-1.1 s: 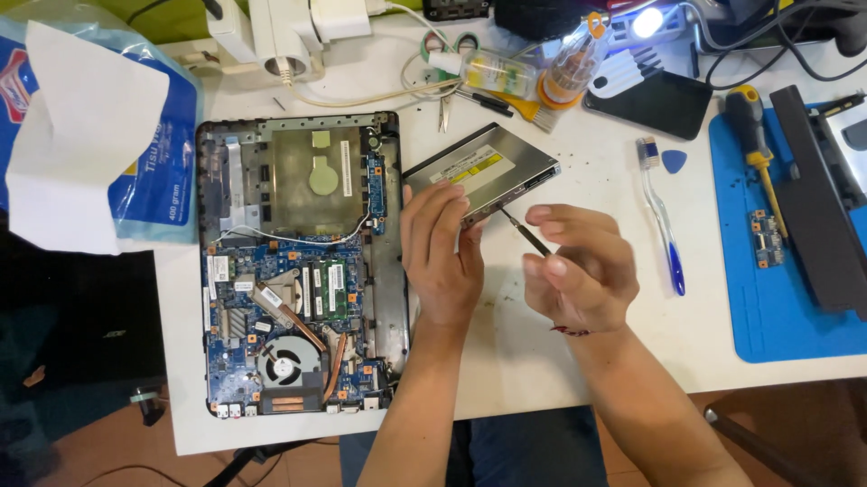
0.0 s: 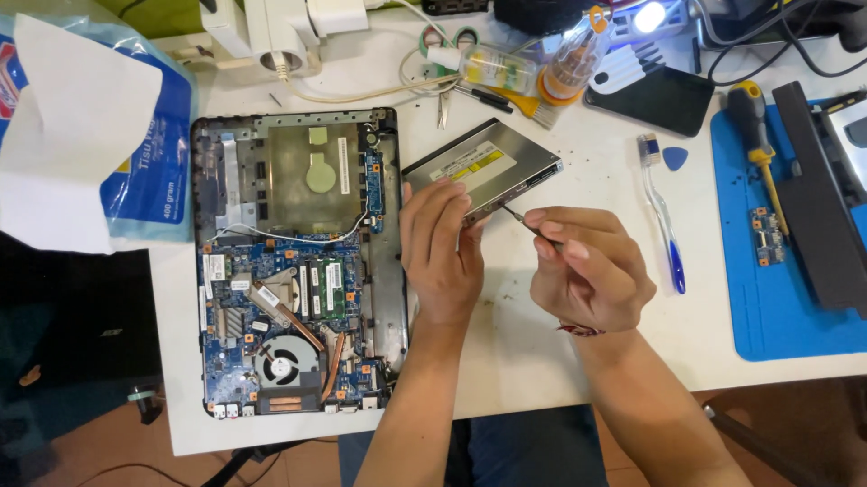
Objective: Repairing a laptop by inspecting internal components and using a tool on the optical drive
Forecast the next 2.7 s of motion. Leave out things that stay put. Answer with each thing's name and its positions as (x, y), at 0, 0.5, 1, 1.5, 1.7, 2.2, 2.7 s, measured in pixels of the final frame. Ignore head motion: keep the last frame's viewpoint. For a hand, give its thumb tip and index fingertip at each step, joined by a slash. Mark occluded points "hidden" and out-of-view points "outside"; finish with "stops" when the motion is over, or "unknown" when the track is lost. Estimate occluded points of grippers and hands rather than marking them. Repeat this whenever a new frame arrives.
small precision screwdriver: (538, 234) (536, 237) (533, 240) (531, 239) (537, 234) (532, 235) (560, 226)
right hand: (543, 236)/(562, 240) (533, 238)/(550, 259) (530, 248)/(552, 268) (535, 256)/(552, 269) (550, 246)/(575, 258) (545, 251)/(558, 270) (580, 242)/(613, 253)

